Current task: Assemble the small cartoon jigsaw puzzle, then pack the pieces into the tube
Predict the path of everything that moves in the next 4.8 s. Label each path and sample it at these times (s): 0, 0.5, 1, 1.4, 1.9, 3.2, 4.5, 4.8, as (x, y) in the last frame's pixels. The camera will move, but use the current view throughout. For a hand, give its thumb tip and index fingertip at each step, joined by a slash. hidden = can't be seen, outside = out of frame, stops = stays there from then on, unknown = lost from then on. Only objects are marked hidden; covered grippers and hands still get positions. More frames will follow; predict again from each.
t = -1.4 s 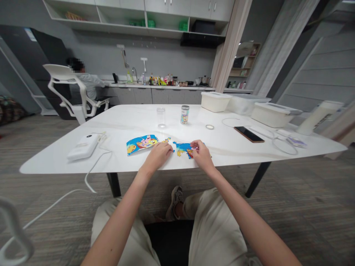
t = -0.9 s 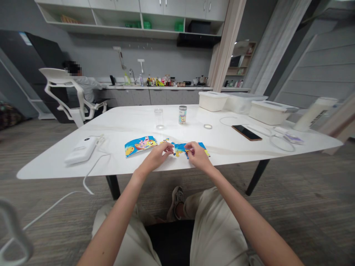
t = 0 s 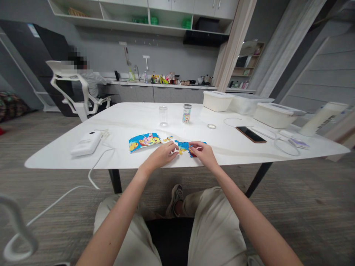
multicolored jigsaw piece: (179, 151) (181, 152) (181, 152) (183, 151) (183, 152) (183, 153) (187, 152) (187, 152)
left hand: (177, 152)/(179, 152) (178, 156)/(181, 157) (178, 155)/(182, 153) (180, 156)/(184, 155) (180, 156)/(184, 156) (179, 156)/(183, 156) (187, 155)/(186, 154) (187, 155)/(185, 153)
right hand: (191, 148)/(187, 145) (187, 151)/(185, 151) (190, 151)/(187, 150) (190, 153)/(187, 154) (190, 153)/(186, 155) (195, 157)/(187, 157) (198, 152)/(193, 150) (198, 153)/(193, 150)

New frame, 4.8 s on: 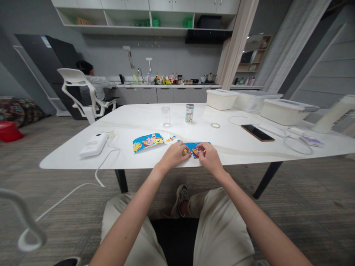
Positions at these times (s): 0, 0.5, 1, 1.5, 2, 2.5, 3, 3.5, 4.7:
left hand: (190, 154)/(188, 152) (188, 154)/(189, 155) (191, 156)/(191, 158) (180, 150)/(183, 149) (182, 154)/(189, 154) (174, 148)/(176, 147) (187, 153)/(186, 154) (189, 154)/(189, 155) (189, 153)/(190, 153)
right hand: (201, 153)/(196, 150) (202, 152)/(196, 150) (201, 152)/(195, 150) (202, 152)/(196, 150) (202, 152)/(196, 150) (202, 152)/(197, 150) (200, 153)/(192, 154) stops

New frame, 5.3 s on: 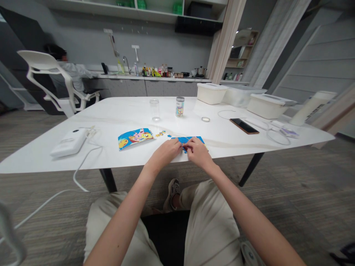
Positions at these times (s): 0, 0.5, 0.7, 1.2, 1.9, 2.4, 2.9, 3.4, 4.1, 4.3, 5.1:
blue jigsaw piece: (169, 135) (169, 135) (169, 135) (169, 135) (169, 135) (169, 135) (169, 135) (169, 135) (169, 135) (169, 135) (166, 145)
left hand: (180, 148)/(179, 150) (177, 148)/(178, 151) (177, 146)/(177, 148) (178, 149)/(178, 150) (179, 148)/(179, 149) (173, 147)/(172, 145) (172, 148)/(174, 148) (172, 148)/(174, 148) (167, 146)/(166, 140) (168, 147)/(170, 138) (165, 146)/(165, 142)
right hand: (189, 148)/(182, 149) (188, 148)/(180, 147) (188, 148)/(180, 148) (188, 148)/(181, 148) (188, 148)/(180, 149) (189, 148)/(180, 148) (193, 147)/(187, 142) (191, 150)/(181, 148) (188, 147)/(182, 145) (188, 147)/(182, 145) (190, 146)/(185, 144)

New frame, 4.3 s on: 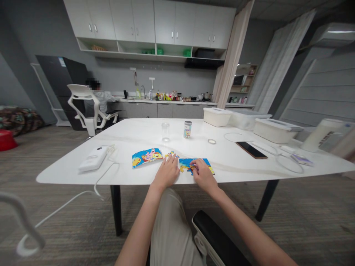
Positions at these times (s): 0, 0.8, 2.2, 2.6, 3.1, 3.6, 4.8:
blue jigsaw piece: (178, 157) (175, 165) (181, 172) (181, 171) (180, 173) (175, 171) (183, 174)
left hand: (176, 167)/(178, 158) (174, 165)/(174, 162) (179, 172)/(181, 167) (180, 170)/(181, 171) (179, 174)/(178, 173) (171, 173)/(176, 170) (183, 175)/(182, 172)

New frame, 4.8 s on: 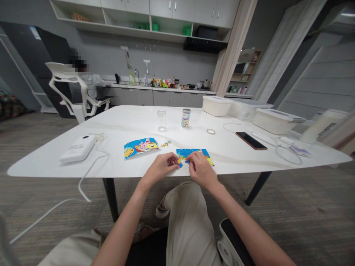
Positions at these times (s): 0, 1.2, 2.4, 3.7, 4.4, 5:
blue jigsaw piece: (180, 166) (180, 165) (170, 158) stops
yellow jigsaw piece: hidden (163, 145) (164, 146) (181, 160) (179, 166) (180, 168)
left hand: (180, 167)/(179, 163) (177, 165)/(177, 167) (161, 147)/(163, 147) (181, 156)/(180, 156) (177, 166)/(178, 168) (179, 170)/(180, 171)

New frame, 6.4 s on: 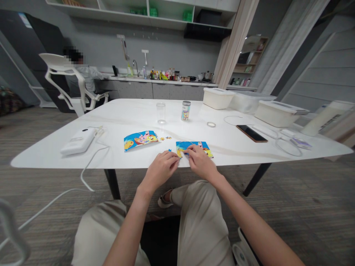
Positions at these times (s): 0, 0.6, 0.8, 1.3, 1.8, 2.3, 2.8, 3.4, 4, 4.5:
blue jigsaw piece: (170, 150) (170, 150) (170, 150) (170, 150) (173, 156) (173, 156) (174, 158) (175, 157) (175, 155) hidden
left hand: (178, 162)/(181, 163) (178, 162)/(180, 162) (177, 162)/(180, 162) (177, 163)/(180, 162) (178, 157)/(177, 156) (178, 156)/(177, 156) (179, 158)/(179, 160) (178, 158)/(178, 159) (174, 157)/(177, 154) (175, 150)/(180, 147)
right hand: (191, 157)/(182, 154) (191, 156)/(182, 153) (190, 157)/(179, 153) (189, 156)/(179, 154) (189, 156)/(179, 154) (189, 156)/(179, 154) (189, 156)/(179, 154) (190, 153)/(182, 149) (196, 150)/(191, 148) (205, 147)/(200, 143)

